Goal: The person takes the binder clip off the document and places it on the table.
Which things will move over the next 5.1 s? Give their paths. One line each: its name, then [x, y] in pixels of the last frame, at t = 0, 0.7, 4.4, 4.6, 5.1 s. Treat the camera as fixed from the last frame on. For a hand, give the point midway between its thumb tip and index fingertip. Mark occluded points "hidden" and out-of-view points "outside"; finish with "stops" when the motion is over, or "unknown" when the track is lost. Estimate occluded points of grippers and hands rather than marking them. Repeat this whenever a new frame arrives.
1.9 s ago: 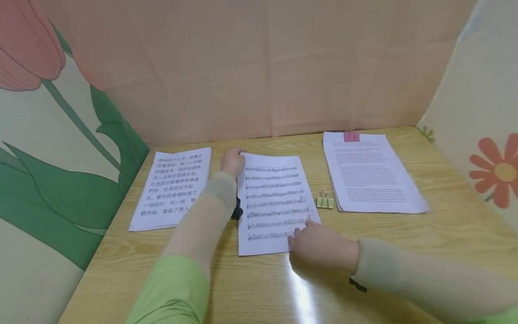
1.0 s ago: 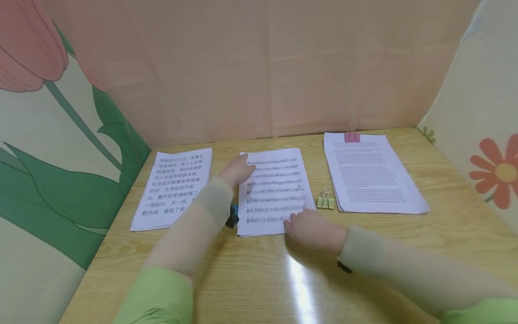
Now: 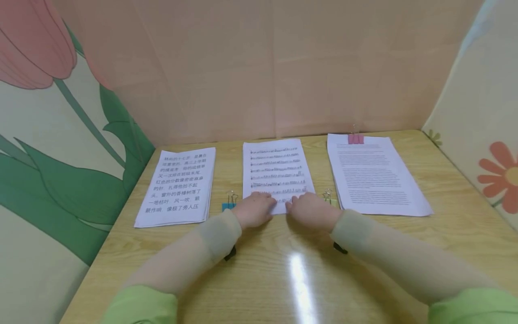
small-print text document: [375, 174] [375, 174] [364, 206] [364, 208] [364, 211]
pink binder clip: [355, 139] [355, 139] [349, 161] [350, 162] [354, 163]
left hand: [285, 211] [283, 202] stops
right hand: [298, 208] [296, 205] [384, 166] [385, 167] [393, 168]

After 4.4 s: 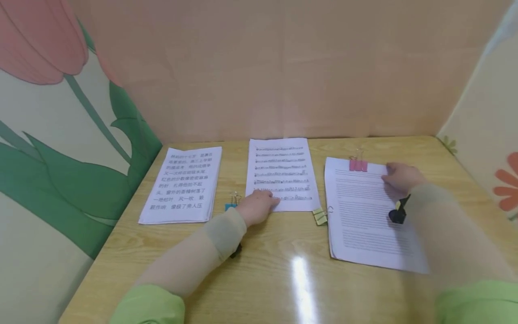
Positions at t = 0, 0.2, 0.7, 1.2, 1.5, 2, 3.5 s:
small-print text document: [372, 212] [372, 214] [372, 218] [384, 223] [390, 221] [377, 216] hidden
pink binder clip: [358, 165] [358, 166] [363, 168] [380, 166] [390, 160] [376, 151] hidden
right hand: [395, 171] [395, 172] [404, 173] [426, 168] [437, 165] [422, 153] unknown

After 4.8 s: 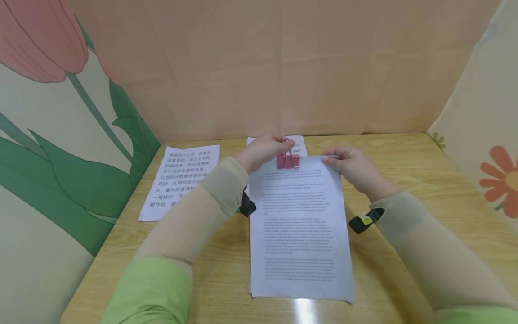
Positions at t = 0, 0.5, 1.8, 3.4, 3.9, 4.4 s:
small-print text document: [299, 224] [303, 229] [345, 230] [401, 221] stops
pink binder clip: [288, 161] [287, 154] [285, 165] [329, 187] [334, 192] [335, 196]
left hand: [304, 145] [301, 138] [302, 149] [341, 172] [346, 176] [346, 180]
right hand: [332, 159] [333, 163] [382, 161] [456, 159] [462, 162] [456, 165]

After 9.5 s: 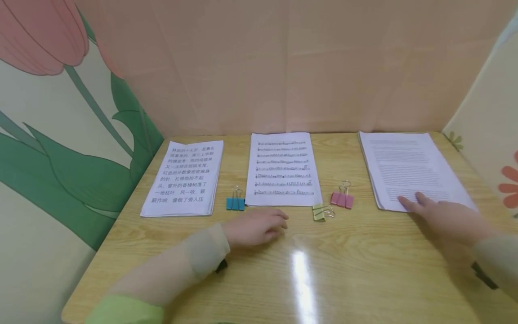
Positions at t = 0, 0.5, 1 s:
blue binder clip: [236, 203] [237, 203] [231, 193]
left hand: [291, 229] [248, 202] [241, 193]

